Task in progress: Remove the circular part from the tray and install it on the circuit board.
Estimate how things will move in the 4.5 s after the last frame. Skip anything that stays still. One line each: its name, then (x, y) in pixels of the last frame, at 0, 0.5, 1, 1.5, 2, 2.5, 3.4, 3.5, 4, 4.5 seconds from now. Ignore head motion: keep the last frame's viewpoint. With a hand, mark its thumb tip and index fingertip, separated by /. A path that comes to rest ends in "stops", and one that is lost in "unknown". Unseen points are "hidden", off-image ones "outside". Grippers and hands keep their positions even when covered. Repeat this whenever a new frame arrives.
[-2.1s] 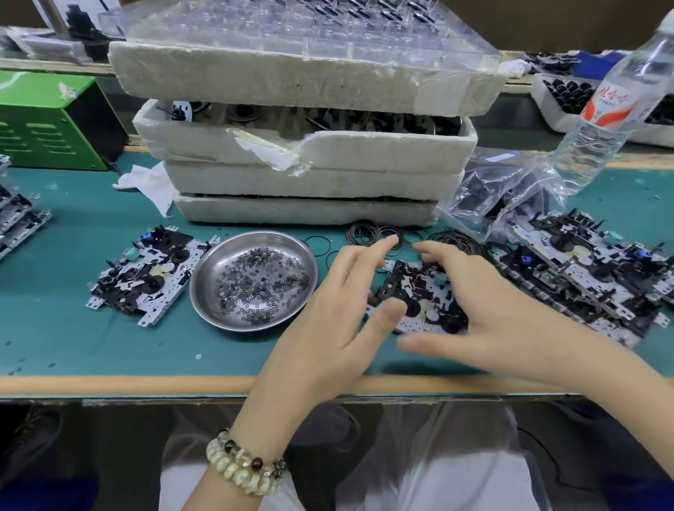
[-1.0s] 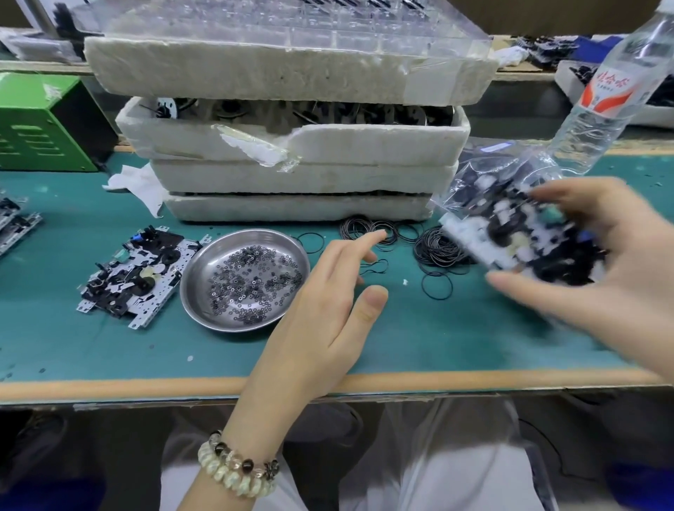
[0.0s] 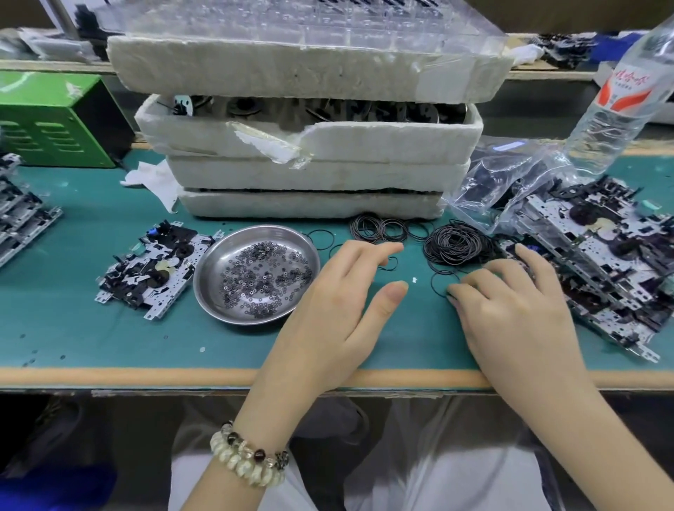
black and silver cassette mechanism: (156, 268) (156, 268) (154, 231) (381, 316) (412, 329) (407, 325) stops
thin black rubber belt: (442, 284) (390, 281) (448, 277) (493, 265) (490, 261) (476, 259) (486, 255) (486, 255) (486, 255) (531, 229)
round flywheel with shaft: hidden hidden hidden hidden hidden hidden (322, 1) outside outside (402, 82)
left hand: (399, 278)/(400, 246) (263, 251)/(248, 233) (135, 211)/(116, 231) (391, 241)/(358, 283) (438, 264)/(387, 290) outside outside outside outside (379, 97)/(354, 121)
right hand: (483, 289)/(475, 300) (406, 287)/(402, 295) (466, 267)/(463, 274) (525, 255)/(522, 258) (512, 255)/(504, 256) (494, 260)/(492, 253) (495, 261)/(497, 252) (493, 263)/(493, 260) (495, 256)/(491, 250) (534, 227)/(505, 228)

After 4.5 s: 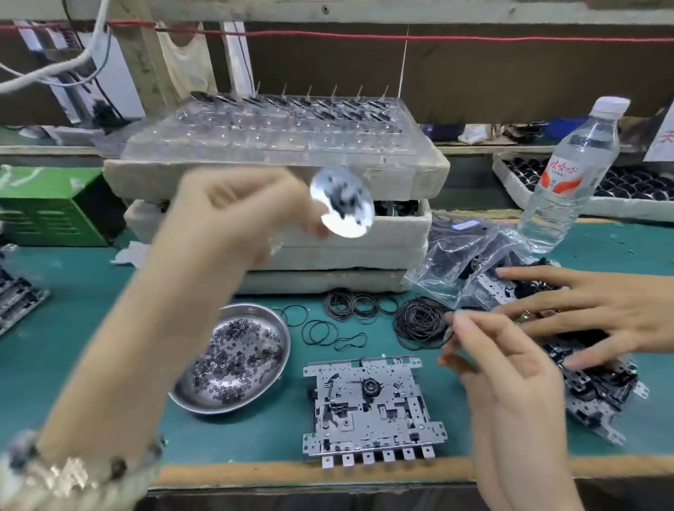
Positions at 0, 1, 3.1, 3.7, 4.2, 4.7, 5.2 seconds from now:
black and silver cassette mechanism: (371, 409) (371, 409) (364, 394) (374, 408) (374, 409) (387, 409) (396, 422)
thin black rubber belt: (447, 339) (401, 329) (373, 417) (374, 400) (359, 385) hidden hidden
round flywheel with shaft: (342, 202) (381, 346) (355, 419) (351, 423) (352, 422) (354, 416) hidden
left hand: (323, 215)/(304, 231) (368, 360)/(356, 373) (347, 439)/(343, 419) (355, 453)/(330, 439) (352, 471)/(333, 435) (366, 372)/(334, 399) (507, 166)/(530, 168)
right hand: (465, 325)/(446, 320) (395, 302)/(394, 322) (345, 442)/(391, 438) (397, 386)/(398, 370) (383, 367)/(371, 369) (472, 235)/(447, 246) (667, 214)/(659, 214)

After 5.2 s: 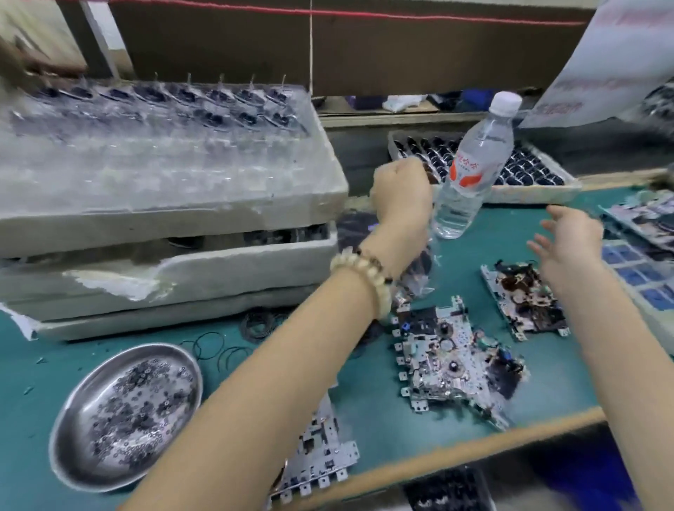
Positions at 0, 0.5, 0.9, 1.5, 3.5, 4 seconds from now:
white foam tray full of flywheels: (495, 169) (488, 167) (486, 167) (484, 154) (443, 57) hidden
left hand: (411, 174)/(430, 178) (410, 169)/(405, 174) (416, 163)/(408, 173) (413, 145)/(411, 147) (388, 19)/(359, 54) unknown
right hand: (548, 208)/(543, 205) (565, 184)/(586, 194) (555, 183)/(566, 184) (556, 179)/(552, 175) (576, 36)/(573, 44) unknown

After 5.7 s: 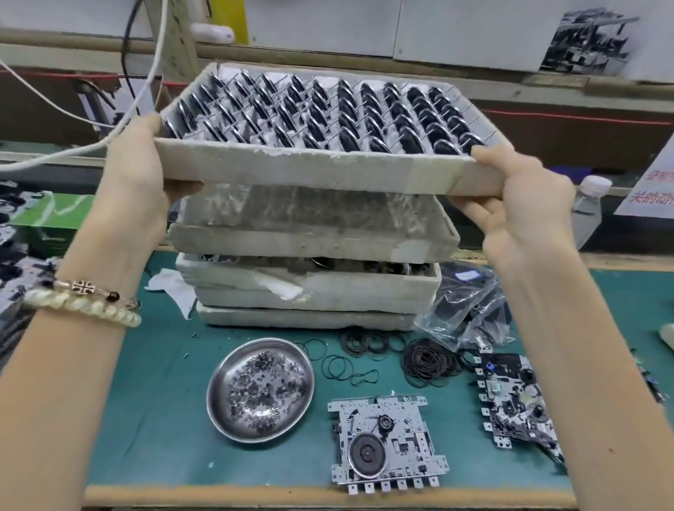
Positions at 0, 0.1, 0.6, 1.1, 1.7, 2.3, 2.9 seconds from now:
white foam tray full of flywheels: (329, 132) (328, 134) (319, 149) (317, 157) (318, 167) (319, 168) (322, 174)
left hand: (153, 109)/(161, 118) (158, 114)/(163, 124) (155, 127)/(165, 139) (155, 147)/(170, 152) (159, 159)/(183, 169) (153, 161)/(176, 162) (320, 413)/(300, 351)
right hand: (467, 153)/(479, 154) (463, 163)/(477, 165) (449, 179)/(460, 178) (448, 177)/(457, 180) (448, 191)/(459, 186) (467, 194)/(452, 188) (427, 398)/(419, 384)

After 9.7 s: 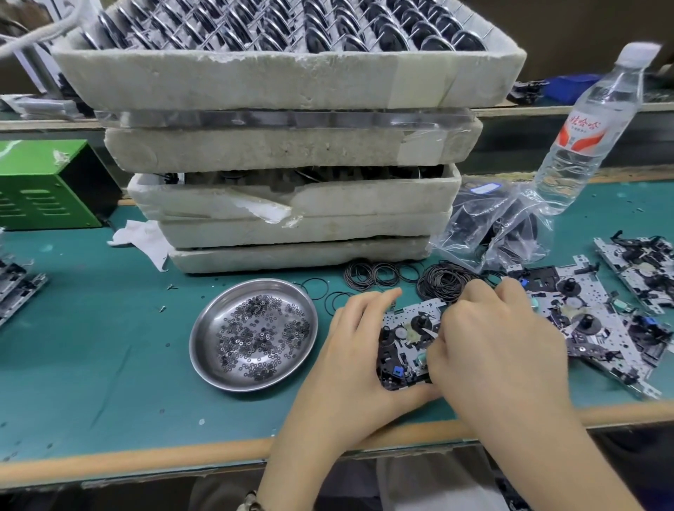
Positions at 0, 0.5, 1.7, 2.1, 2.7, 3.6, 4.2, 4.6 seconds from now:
black and silver cassette mechanism: (413, 345) (417, 347) (421, 368) (584, 290) (604, 285) (655, 250) (666, 243) (666, 243)
stack of cassette mechanisms: (590, 325) (590, 325) (590, 325) (590, 325) (571, 310) (652, 273) (667, 274) (667, 274)
left hand: (443, 388)/(406, 290) (455, 408)/(409, 281) (379, 308)/(378, 268) (388, 315)/(387, 275) (398, 317)/(398, 284) (413, 330)/(405, 292) stops
right hand: (436, 333)/(450, 342) (433, 332)/(440, 333) (412, 422)/(396, 300) (528, 314)/(594, 256) (515, 328)/(601, 289) (599, 281)/(650, 244) (478, 297)/(481, 288) (483, 289)/(472, 285)

